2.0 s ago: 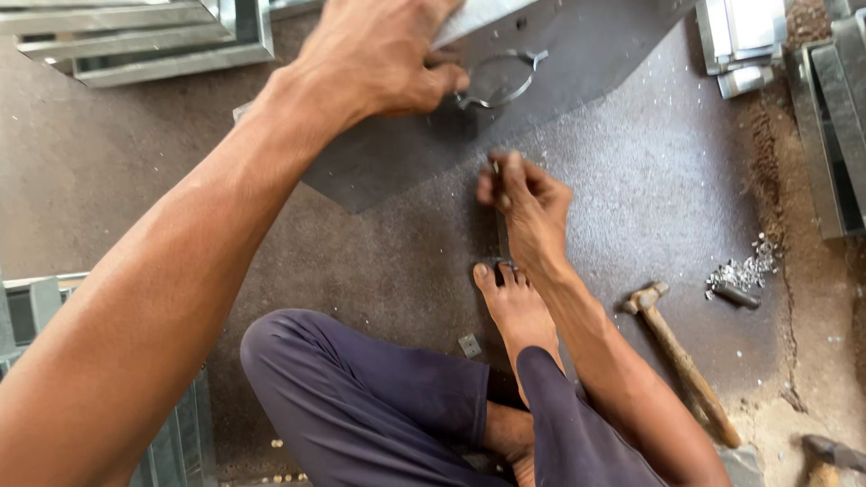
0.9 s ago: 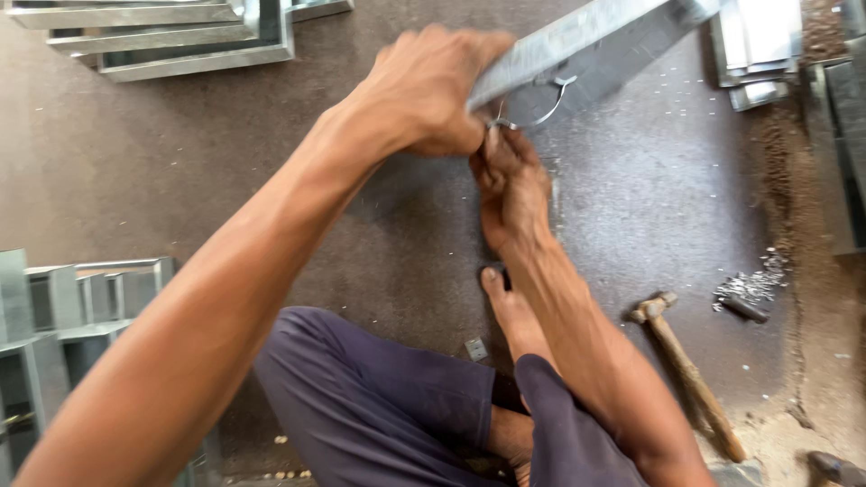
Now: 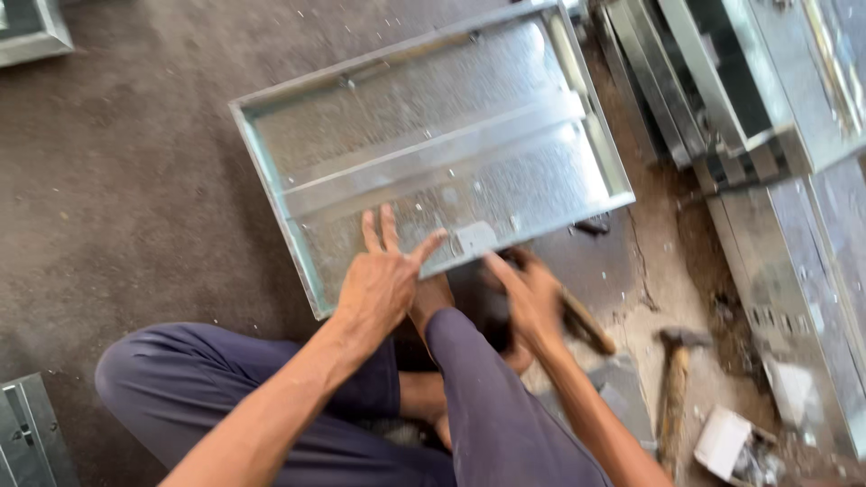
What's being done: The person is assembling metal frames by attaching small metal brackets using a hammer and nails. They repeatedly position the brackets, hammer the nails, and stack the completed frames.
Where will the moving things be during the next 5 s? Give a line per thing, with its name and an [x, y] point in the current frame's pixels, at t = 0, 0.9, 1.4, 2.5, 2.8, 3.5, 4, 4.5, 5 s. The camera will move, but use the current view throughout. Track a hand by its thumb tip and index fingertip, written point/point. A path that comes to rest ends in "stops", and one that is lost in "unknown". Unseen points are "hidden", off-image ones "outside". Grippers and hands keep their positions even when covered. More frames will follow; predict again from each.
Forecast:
galvanized metal tray panel: [433, 156] [428, 160] [438, 133] [381, 140] [333, 121] stops
wooden-handled ball-peen hammer: [568, 304] [486, 259] [464, 220] [565, 323] stops
small square metal plate: [379, 321] [379, 321] [379, 321] [379, 321] [387, 316] [395, 279] [394, 259] [390, 271] [397, 264]
left hand: [393, 268]/[443, 223] [382, 258]/[435, 222] [393, 247]/[434, 210] [341, 228]/[365, 186] [381, 334]/[403, 315] [385, 281]/[385, 269] [392, 263]/[389, 246] [395, 279]/[390, 260] [402, 283]/[396, 262]
right hand: [492, 267]/[499, 264] [503, 304]/[502, 315] [492, 267]/[504, 286] [609, 291]/[612, 283] [604, 185]/[612, 182] [627, 179]/[630, 182] [416, 269]/[417, 256] [423, 281]/[421, 266] [411, 277]/[408, 265]

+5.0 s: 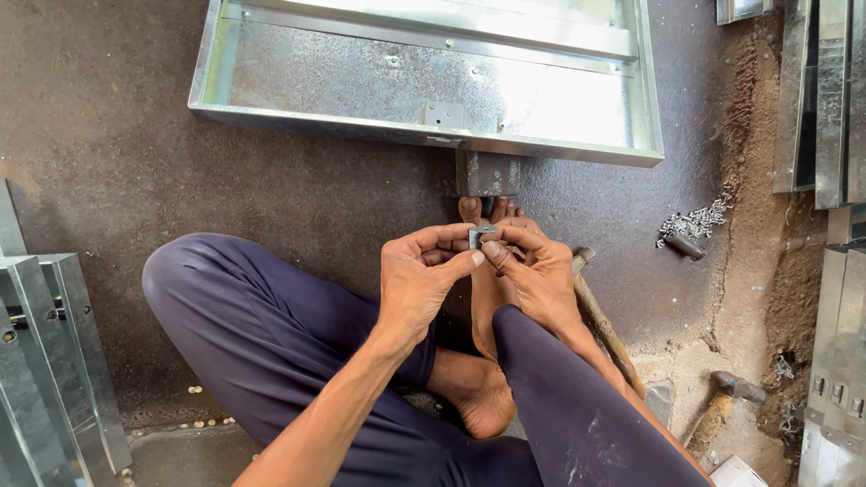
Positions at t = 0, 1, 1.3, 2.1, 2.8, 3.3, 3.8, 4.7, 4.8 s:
galvanized metal tray panel: [426, 41] [426, 41] [426, 41] [418, 62] [415, 64] [423, 78] [417, 59] [694, 106] outside
wooden-handled ball-peen hammer: [605, 325] [605, 325] [605, 325] [605, 325] [549, 220] [540, 229] [757, 379] [627, 305] [611, 296]
small square metal plate: [480, 237] [514, 193] [505, 194] hidden hidden hidden hidden hidden hidden
left hand: [478, 257]/[474, 231] [484, 207]/[505, 189] [466, 218]/[478, 176] [424, 191]/[428, 171] [424, 188]/[421, 164] [424, 186]/[423, 165] [421, 190]/[421, 170] [601, 274]/[620, 253] [767, 339]/[762, 313]
right hand: [486, 251]/[485, 236] [536, 205]/[538, 195] [562, 197]/[561, 193] [601, 213]/[607, 199] [554, 283]/[547, 287] [512, 239]/[517, 242] [489, 222]/[493, 213] [688, 373]/[745, 361] [760, 386]/[795, 380]

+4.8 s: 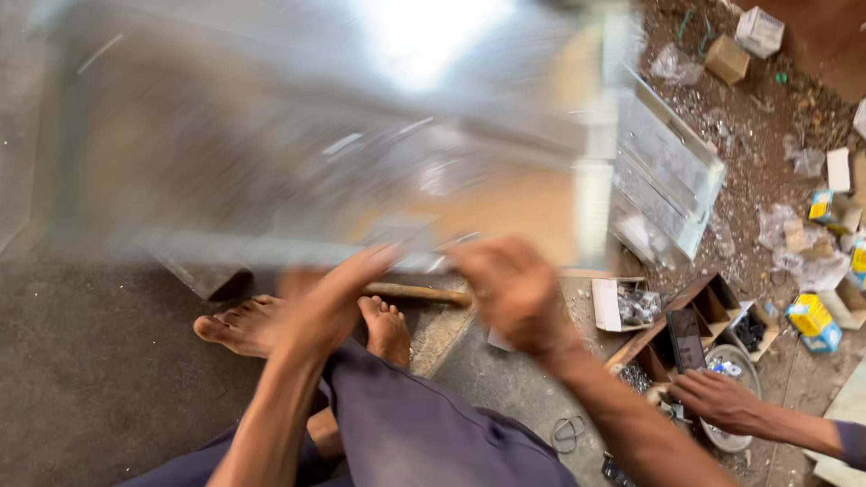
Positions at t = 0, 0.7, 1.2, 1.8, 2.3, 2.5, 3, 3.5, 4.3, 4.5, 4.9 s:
galvanized metal tray panel: [338, 115] [694, 103] [563, 121] stops
galvanized metal tray panel: hidden outside outside outside [107, 185] [104, 260] [73, 258] stops
curved metal handle: hidden hidden hidden hidden [54, 98] [54, 98] outside [203, 379] [215, 342] [218, 346] [248, 364]
left hand: [396, 255]/[404, 237] [377, 280]/[378, 245] [343, 277]/[341, 249] [346, 246]/[322, 186] [81, 336]/[88, 300] outside outside [228, 367]/[223, 369] [244, 354]/[235, 350] [254, 357]/[244, 359] [189, 353]/[175, 353]
right hand: [460, 274]/[462, 255] [649, 189]/[670, 174] [634, 151]/[650, 135] [407, 96]/[406, 75] [152, 122]/[104, 74] [102, 138]/[42, 103] [80, 195]/[39, 184] [431, 168]/[438, 161] [245, 312]/[238, 305] [231, 328]/[223, 321] [263, 320]/[252, 313]

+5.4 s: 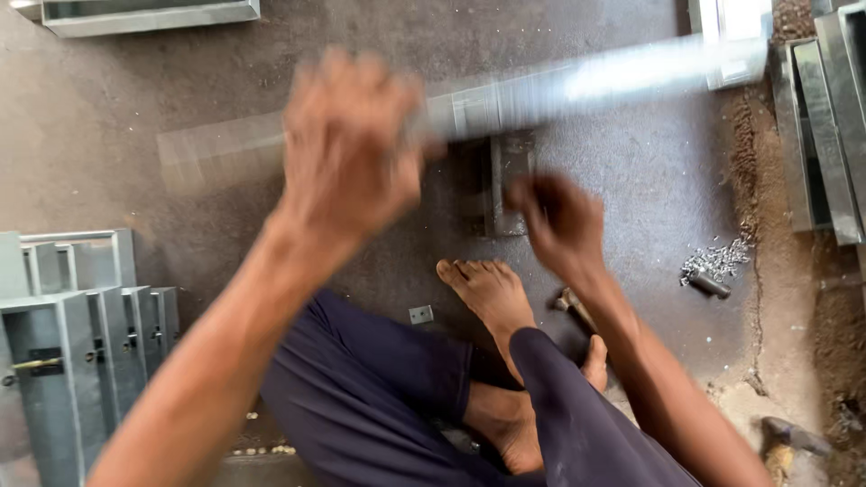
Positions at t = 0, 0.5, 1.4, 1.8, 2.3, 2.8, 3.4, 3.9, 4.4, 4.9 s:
galvanized metal tray panel: [460, 115] [433, 26] [484, 175] [453, 138] [458, 145] [444, 159] [577, 57] [527, 49] [488, 43] [481, 45]
wooden-handled ball-peen hammer: [579, 311] [579, 311] [579, 311] [606, 345] [642, 235] [539, 255] [652, 342] stops
curved metal handle: [467, 202] [453, 40] hidden hidden hidden hidden [617, 112] [578, 73] [548, 44] [547, 46]
left hand: [429, 149]/[408, 108] [413, 48]/outside [444, 280]/[517, 252] [456, 249]/[511, 217] [455, 235]/[510, 208] [452, 240]/[506, 210] [554, 88]/[599, 33] unknown
right hand: [519, 195]/[521, 188] [497, 21]/[504, 15] [558, 259]/[541, 243] [622, 388]/[639, 373] [602, 302]/[588, 299] [576, 317]/[578, 321] [733, 263]/[745, 260] [562, 129]/[555, 125] [493, 67]/[512, 57] [508, 103]/[512, 89]

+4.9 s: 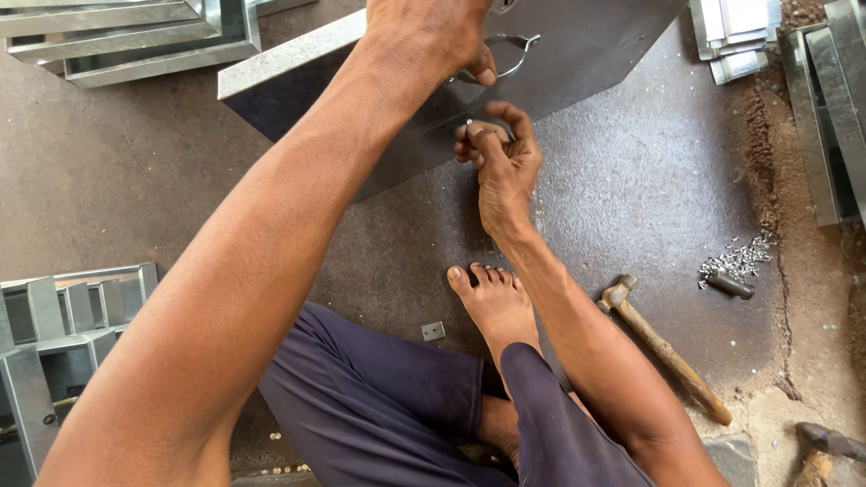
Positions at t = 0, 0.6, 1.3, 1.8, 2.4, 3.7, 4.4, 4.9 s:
galvanized metal tray panel: [460, 74] [468, 71] [519, 96] [515, 89] [555, 139] [540, 186] [541, 166] [543, 160]
wooden-handled ball-peen hammer: [663, 349] [663, 349] [663, 349] [663, 349] [663, 349] [662, 392] [577, 279] [584, 265]
curved metal handle: [506, 69] [509, 72] [530, 124] [526, 127] hidden hidden hidden hidden
left hand: [493, 65]/[484, 18] [477, 67]/[481, 13] [454, 141]/[499, 76] [443, 138]/[497, 73] [504, 219]/[534, 140] [508, 279]/[540, 251] [498, 271]/[541, 239] [505, 269]/[542, 236]
right hand: [482, 125]/[485, 111] [451, 102]/[450, 90] [476, 156]/[478, 129] [483, 147]/[498, 135] [508, 190]/[499, 178] [663, 424]/[661, 422] [586, 344]/[580, 356] [582, 323]/[578, 332]

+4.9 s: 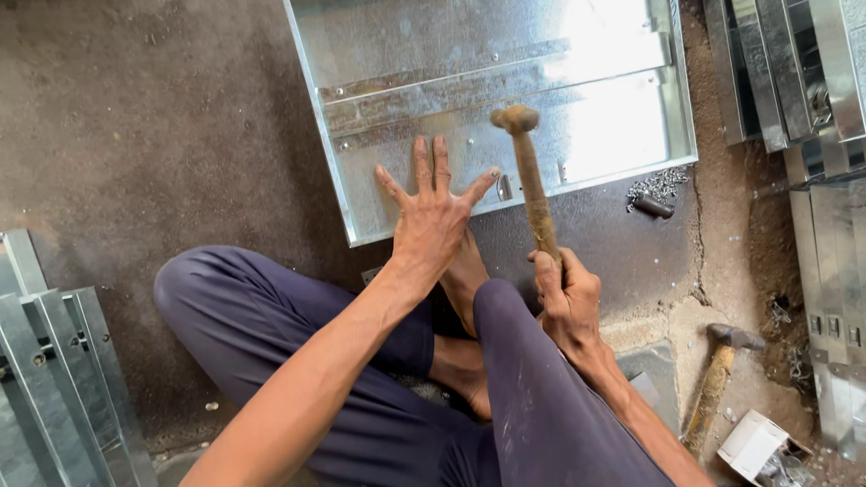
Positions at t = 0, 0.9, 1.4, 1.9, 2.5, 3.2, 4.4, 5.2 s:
galvanized metal tray panel: [494, 84] [517, 71] [483, 71] [448, 65] stops
wooden-handled ball-peen hammer: [534, 196] [764, 292] [620, 326] [607, 312] [607, 312] [607, 312] [607, 312] hidden
small square metal plate: [371, 276] [371, 276] [371, 276] [371, 276] [396, 276] [432, 225] [465, 226] [475, 226]
left hand: [455, 205]/[493, 169] [459, 206]/[500, 165] [424, 183]/[482, 126] [399, 275]/[408, 258] [381, 267]/[400, 263] [425, 220]/[427, 209] [459, 235]/[459, 214] [467, 237]/[467, 217]
right hand: [539, 254]/[533, 263] [547, 264]/[549, 276] [640, 359]/[650, 363] [699, 193]/[701, 192] [665, 183]/[669, 173] [516, 223]/[523, 216] [469, 242]/[477, 230] [484, 241]/[485, 227]

